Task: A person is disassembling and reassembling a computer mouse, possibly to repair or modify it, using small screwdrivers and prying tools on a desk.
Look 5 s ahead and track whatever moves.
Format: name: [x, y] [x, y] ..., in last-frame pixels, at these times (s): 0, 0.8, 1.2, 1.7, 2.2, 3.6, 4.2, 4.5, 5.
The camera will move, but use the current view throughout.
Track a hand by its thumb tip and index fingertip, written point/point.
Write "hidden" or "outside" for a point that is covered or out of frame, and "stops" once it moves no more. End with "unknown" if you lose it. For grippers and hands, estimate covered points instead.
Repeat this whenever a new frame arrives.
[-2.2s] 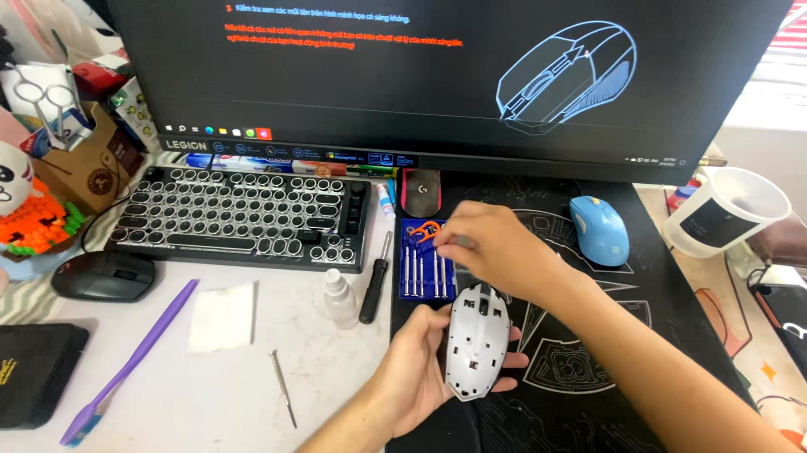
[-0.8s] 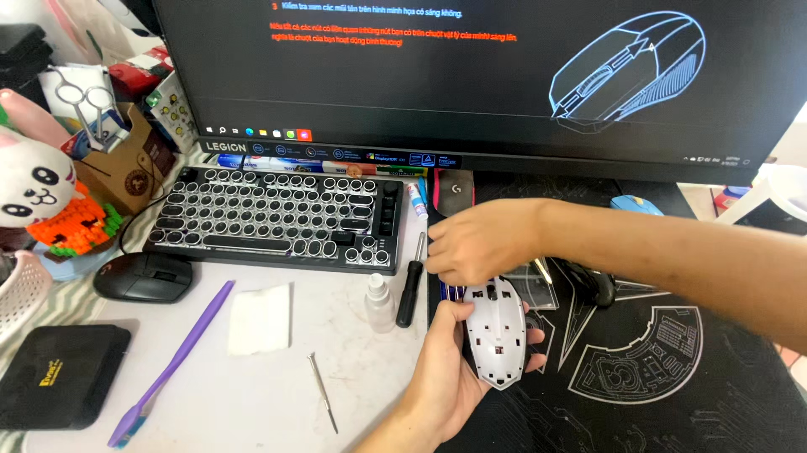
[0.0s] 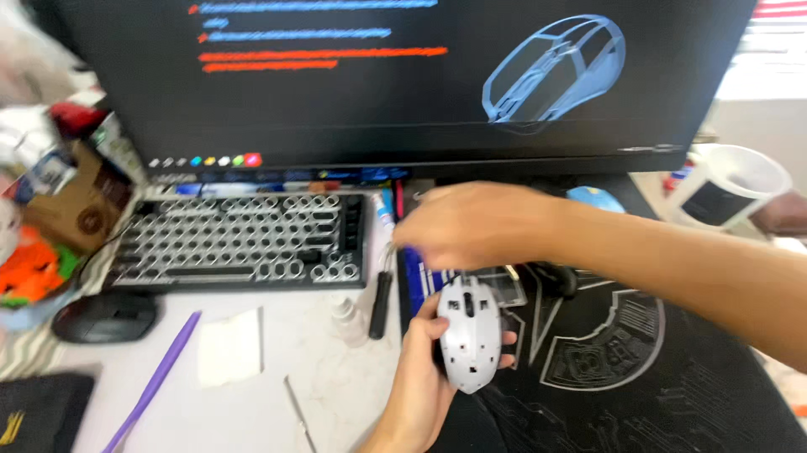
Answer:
silver precision screwdriver with black tip: hidden [542, 292] [538, 294] [537, 295] [536, 299] [565, 330] [540, 315] [533, 325] [529, 347]
left hand: [442, 320]/[461, 291] [445, 322]/[458, 281] [447, 322]/[461, 281] [444, 322]/[456, 282] [442, 316]/[456, 279] [465, 310]/[445, 259] [474, 318]/[420, 243] [471, 322]/[414, 250] [469, 326]/[435, 245]
right hand: [420, 268]/[416, 272] [528, 297]/[540, 288] [527, 294]/[535, 290] [523, 297]/[529, 293] [522, 299]/[525, 291] [527, 321]/[516, 311] [512, 307]/[514, 313] [506, 320]/[506, 328] [504, 350]/[498, 337]

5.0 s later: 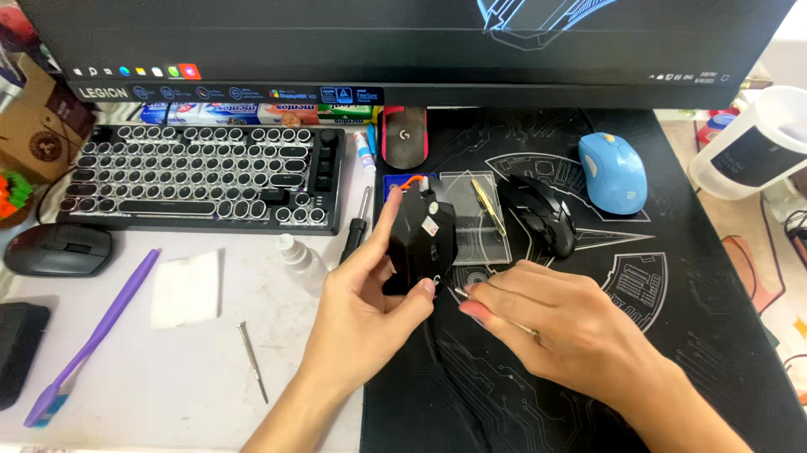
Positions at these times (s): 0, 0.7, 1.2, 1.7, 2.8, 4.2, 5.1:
silver precision screwdriver with black tip: [498, 315] [455, 286] [457, 284] [459, 282] [456, 281] [456, 275] hidden
left hand: [434, 286]/[404, 192] [427, 286]/[395, 189] [431, 287]/[398, 197] [425, 284]/[384, 187] [422, 282]/[378, 184] stops
right hand: [469, 316]/[464, 301] [463, 294]/[502, 323] [477, 304]/[457, 280] [472, 286]/[512, 322] [466, 287]/[483, 304] [489, 266]/[479, 289] [460, 276]/[508, 301]

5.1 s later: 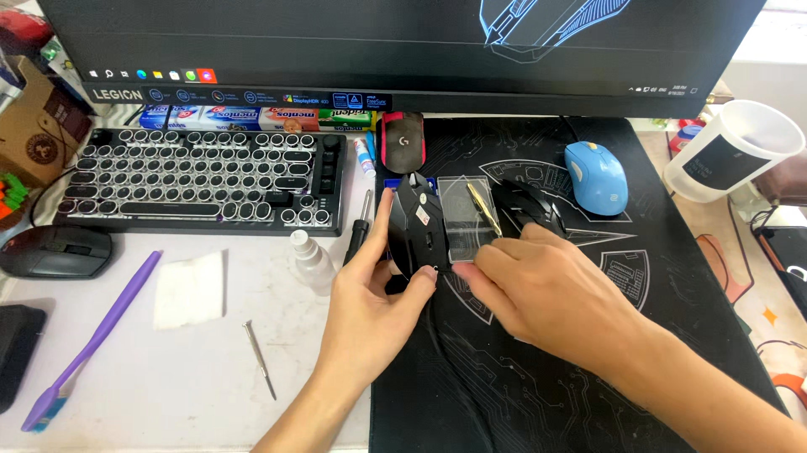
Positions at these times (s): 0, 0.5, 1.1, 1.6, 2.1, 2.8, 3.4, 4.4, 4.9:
white inner mouse shell: hidden hidden hidden hidden hidden [411, 233] [429, 230] [446, 247] [377, 309]
black mouse base with orange circuit board: [417, 230] [418, 231] [411, 229] [421, 230] [424, 230] [437, 237] [456, 235] [462, 296] [467, 292]
silver precision screwdriver with black tip: hidden hidden [481, 272] [479, 272] [487, 274] [501, 276] hidden [536, 286] [540, 252]
left hand: [432, 271]/[387, 188] [431, 269]/[388, 188] [426, 267]/[383, 187] [432, 270]/[389, 189] [434, 270]/[391, 191] [433, 264]/[408, 192] [441, 266]/[409, 207] [437, 264]/[437, 234] [386, 259]/[391, 277]
right hand: [463, 270]/[508, 293] [459, 272]/[513, 294] [458, 279]/[497, 284] [459, 279]/[487, 283] [461, 277]/[497, 286] [479, 284]/[490, 280] [498, 274]/[499, 276] [493, 314]/[483, 267] [529, 270]/[511, 261]

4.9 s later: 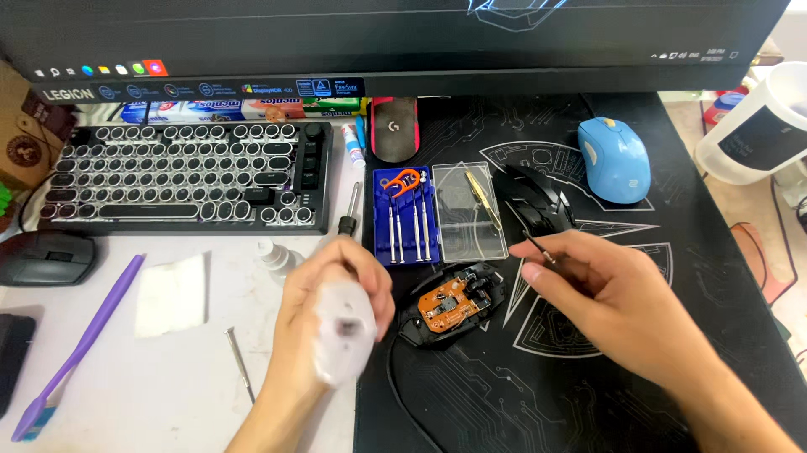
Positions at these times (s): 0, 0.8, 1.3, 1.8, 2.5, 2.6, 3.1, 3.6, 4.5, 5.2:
white inner mouse shell: [342, 331] [399, 368] stops
black mouse base with orange circuit board: [451, 305] [451, 304] [444, 304] [442, 302] [451, 297] [451, 296] [450, 297] [453, 295] [452, 293] [444, 289]
silver precision screwdriver with black tip: [542, 250] [502, 289] [501, 297] [503, 295] [522, 301] [521, 303] [497, 312] [496, 296] [500, 298] [505, 295]
left hand: [359, 268]/[366, 288] [427, 357]/[426, 294] [421, 350]/[434, 303] [420, 353]/[430, 312] [418, 352]/[430, 312] [418, 349]/[430, 308] [421, 352]/[429, 308] [421, 354]/[431, 310] [419, 352]/[427, 305] [420, 347]/[428, 303]
right hand: [528, 271]/[510, 259] [484, 323]/[466, 282] [481, 332]/[474, 282] [489, 331]/[476, 281] [516, 311]/[488, 285] [510, 311]/[486, 287] [495, 329]/[470, 280] [490, 331]/[486, 264] [492, 328]/[492, 267] [489, 320]/[474, 283]

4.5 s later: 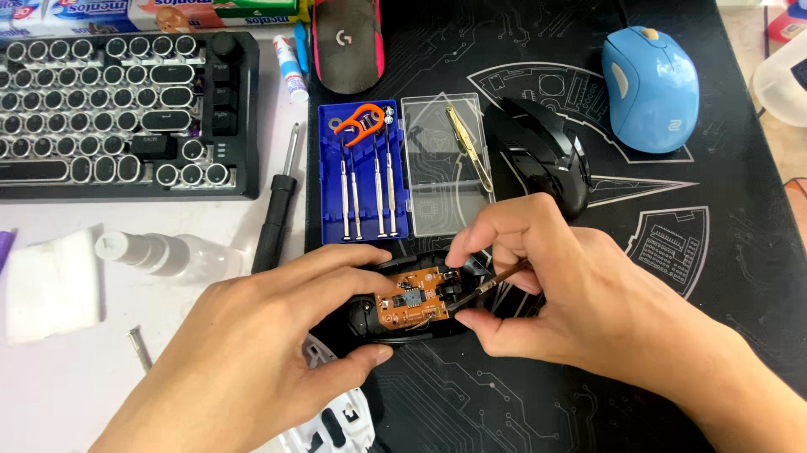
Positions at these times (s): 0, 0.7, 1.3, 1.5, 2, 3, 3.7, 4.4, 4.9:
white inner mouse shell: [335, 422] [335, 422] [335, 422] [335, 422] [338, 362] [342, 249] [313, 263] [391, 268] [380, 278]
black mouse base with orange circuit board: [416, 301] [411, 299] [410, 299] [412, 301] [466, 305] [469, 337] stops
black mouse top cover: [540, 154] [540, 154] [540, 154] [540, 154] [540, 154] [563, 134] [418, 256] [415, 264] [438, 282]
silver precision screwdriver with black tip: [485, 287] [492, 284] [476, 280] [476, 282] [519, 270] hidden [484, 342] [507, 356] [556, 252]
left hand: [380, 355]/[391, 293] [380, 348]/[392, 289] [380, 353]/[396, 292] [392, 356]/[401, 301] [451, 368]/[401, 359] [318, 221]/[420, 220] [323, 299]/[453, 206] [425, 331]/[413, 206] [429, 334]/[428, 220]
right hand: [474, 321]/[476, 249] [469, 317]/[451, 268] [457, 312]/[446, 268] [464, 298]/[451, 269] [484, 261]/[474, 231] [550, 185]/[584, 123] [403, 363]/[454, 231] [442, 333]/[459, 262] [475, 289]/[488, 264]

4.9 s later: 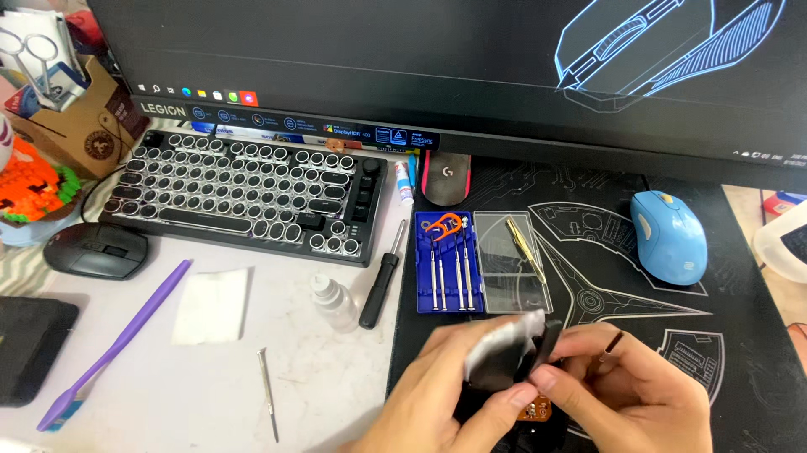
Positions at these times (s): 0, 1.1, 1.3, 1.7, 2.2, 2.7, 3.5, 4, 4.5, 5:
white inner mouse shell: [499, 340] [517, 359] [497, 339] [497, 336] [471, 357] [496, 360] [512, 378] [526, 396] [519, 409] [534, 421]
black mouse top cover: [514, 359] [516, 383] [518, 361] [519, 368] [508, 351] [513, 369] [526, 409] [538, 445] [534, 450] outside
silver precision screwdriver with black tip: [605, 352] [677, 429] [658, 363] [661, 372] [642, 356] [631, 359] outside outside outside hidden
left hand: [521, 389]/[519, 310] [509, 422]/[508, 351] [515, 413]/[512, 329] [530, 438]/[523, 314] [525, 406]/[521, 322] [519, 403]/[527, 326] [506, 409]/[527, 408] [503, 427]/[527, 425] [508, 419]/[533, 426] outside/[549, 438]
right hand: [537, 373]/[549, 353] [559, 396]/[574, 387] [564, 379]/[576, 362] [569, 368]/[561, 356] [565, 351]/[543, 329] [561, 358]/[556, 328] [575, 389]/[559, 399] [594, 427]/[569, 421] [581, 440]/[559, 428] outside/[575, 440]

